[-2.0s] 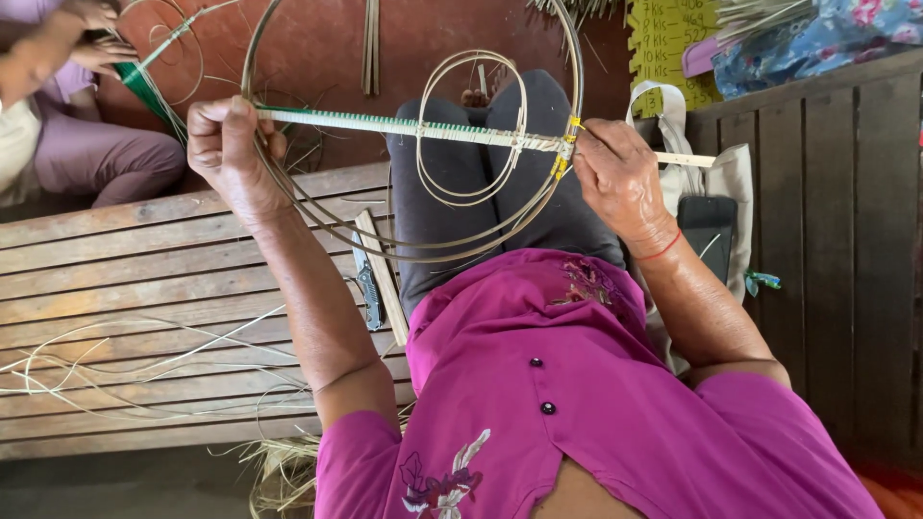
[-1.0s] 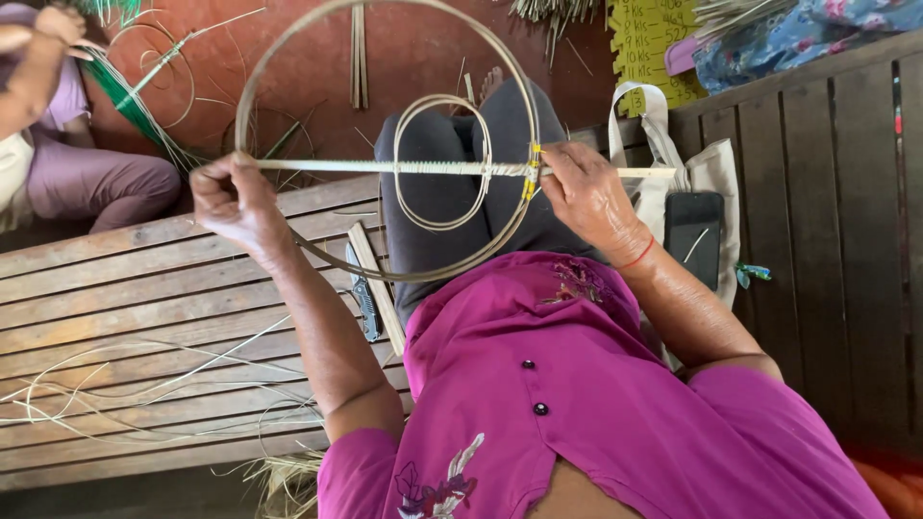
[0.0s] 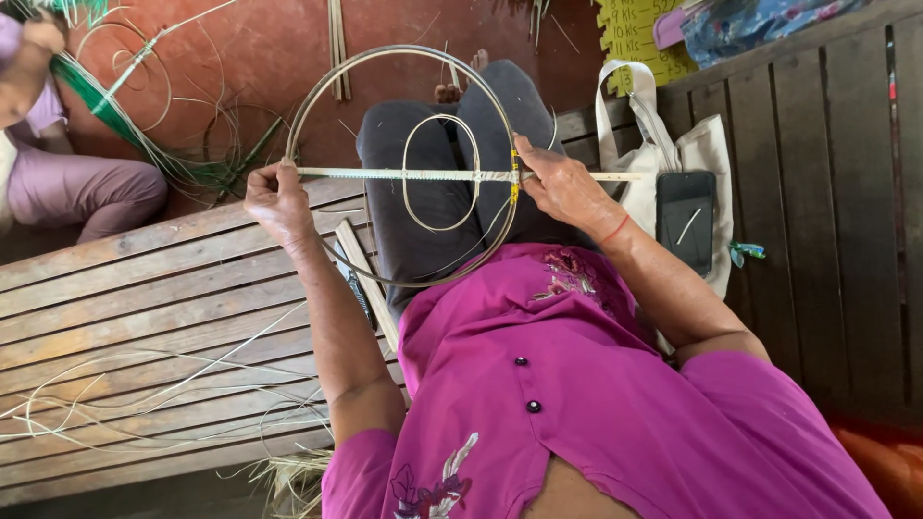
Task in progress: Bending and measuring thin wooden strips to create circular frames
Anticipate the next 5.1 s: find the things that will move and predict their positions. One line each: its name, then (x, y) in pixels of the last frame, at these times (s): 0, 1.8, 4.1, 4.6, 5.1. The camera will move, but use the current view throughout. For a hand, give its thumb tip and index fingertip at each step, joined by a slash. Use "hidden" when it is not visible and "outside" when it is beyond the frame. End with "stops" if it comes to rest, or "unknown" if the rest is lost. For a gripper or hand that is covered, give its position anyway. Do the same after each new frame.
hoop frame with green-wrapped stick: (404, 173) (283, 329) stops
hoop frame with white-wrapped stick: (404, 174) (427, 113) hidden (464, 1) (399, 9)
left hand: (286, 163)/(289, 169) (213, 371)/(182, 389) outside (240, 46)/(290, 120) (198, 60)/(254, 116)
right hand: (521, 181)/(513, 137) (555, 176)/(573, 129) unknown

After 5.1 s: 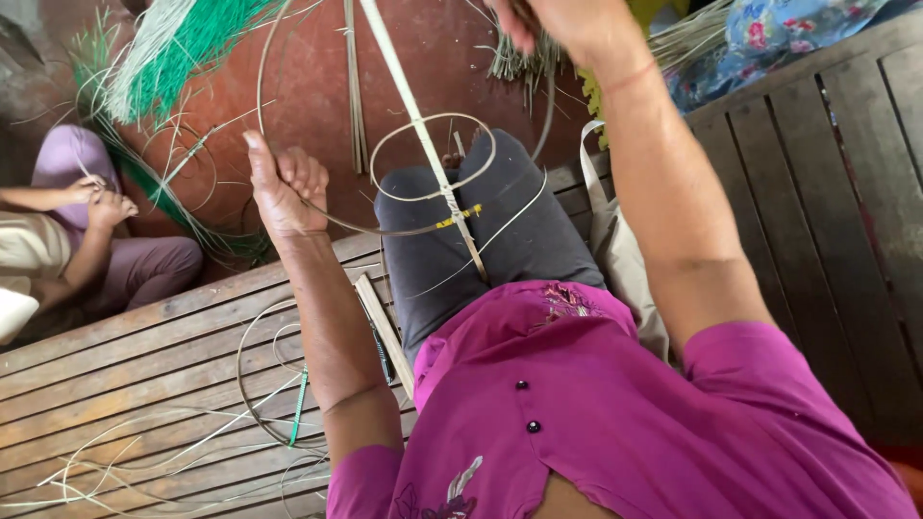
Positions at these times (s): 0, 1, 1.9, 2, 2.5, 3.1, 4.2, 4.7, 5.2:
hoop frame with white-wrapped stick: (404, 89) (439, 65) (440, 84) (432, 88) (430, 91) (421, 92) (296, 102) (269, 101) (268, 109)
left hand: (248, 138)/(288, 179) (465, 200)/(465, 190) (452, 197)/(461, 193) (447, 196)/(457, 192) (443, 197)/(455, 193) (439, 196)/(446, 185) (386, 203)/(389, 183) (440, 205)/(446, 185) (435, 207)/(445, 194)
right hand: outside/(502, 31) (469, 98)/(468, 77) (474, 117)/(470, 112) (478, 111)/(483, 107) (507, 115)/(487, 106) (469, 183)/(473, 182) (461, 235)/(450, 239) (470, 229)/(462, 236) (472, 231)/(470, 246)

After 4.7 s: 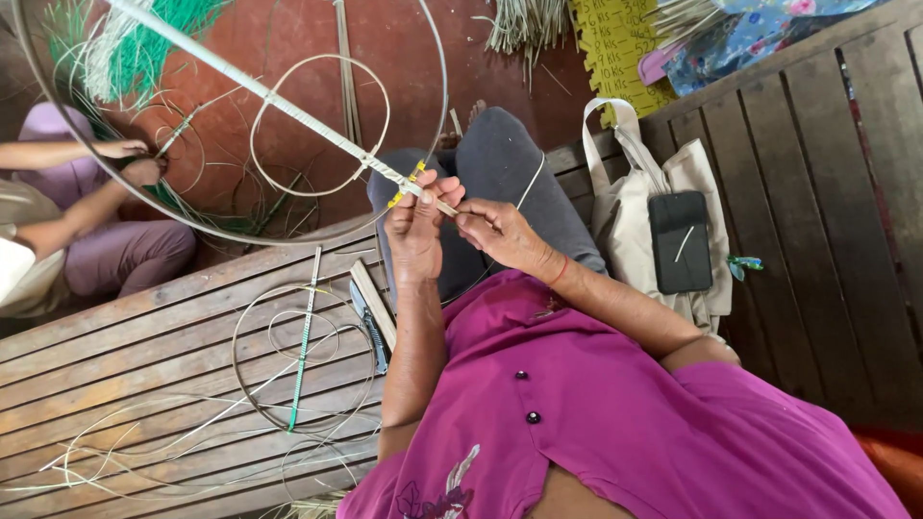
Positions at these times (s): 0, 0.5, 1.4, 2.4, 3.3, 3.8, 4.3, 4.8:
hoop frame with white-wrapped stick: (245, 81) (245, 90) (286, 99) (332, 123) (443, 167) (458, 192) stops
left hand: (427, 193)/(433, 172) (422, 194)/(432, 181) (418, 174)/(427, 167) (345, 233)/(367, 256) (391, 272)/(405, 281) (392, 306)/(398, 303) (282, 392)/(283, 385) (280, 408)/(283, 407)
right hand: (458, 217)/(451, 223) (461, 219)/(458, 234) (461, 208)/(467, 225) (589, 217)/(588, 216) (565, 229)/(575, 174) (541, 226)/(537, 186) (510, 223)/(520, 195) (540, 210)/(541, 187)

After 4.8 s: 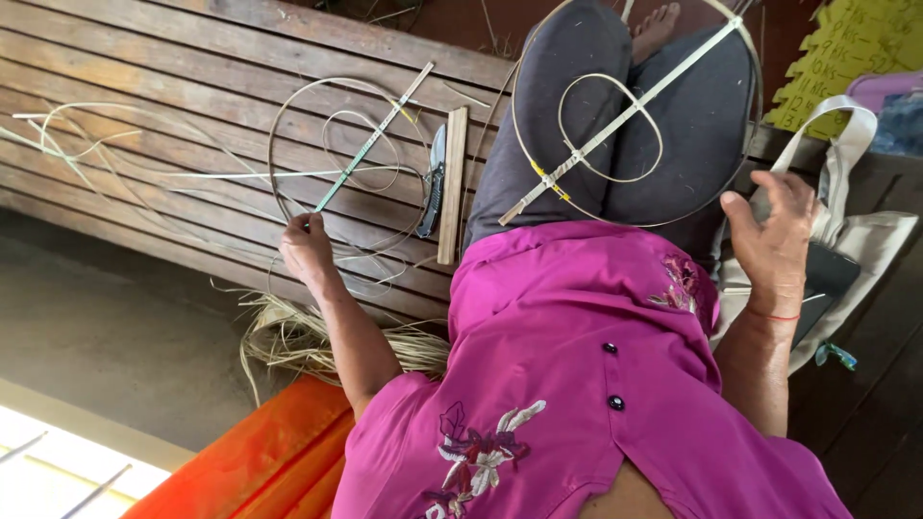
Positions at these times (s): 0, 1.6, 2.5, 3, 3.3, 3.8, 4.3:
hoop frame with green-wrapped stick: (350, 166) (382, 167) (342, 178) (211, 154) (268, 155) (297, 156) (297, 156)
hoop frame with white-wrapped stick: (635, 108) (459, 17) (347, 170) (205, 145) (265, 144) (290, 154) (290, 154)
left hand: (314, 216)/(316, 216) outside (335, 193)/(327, 188) (235, 184)/(221, 181) (277, 181)/(270, 176) (400, 193)/(379, 190) (464, 217)/(449, 198)
right hand: (728, 197)/(751, 173) (720, 141)/(734, 105) (683, 151)/(680, 149) stops

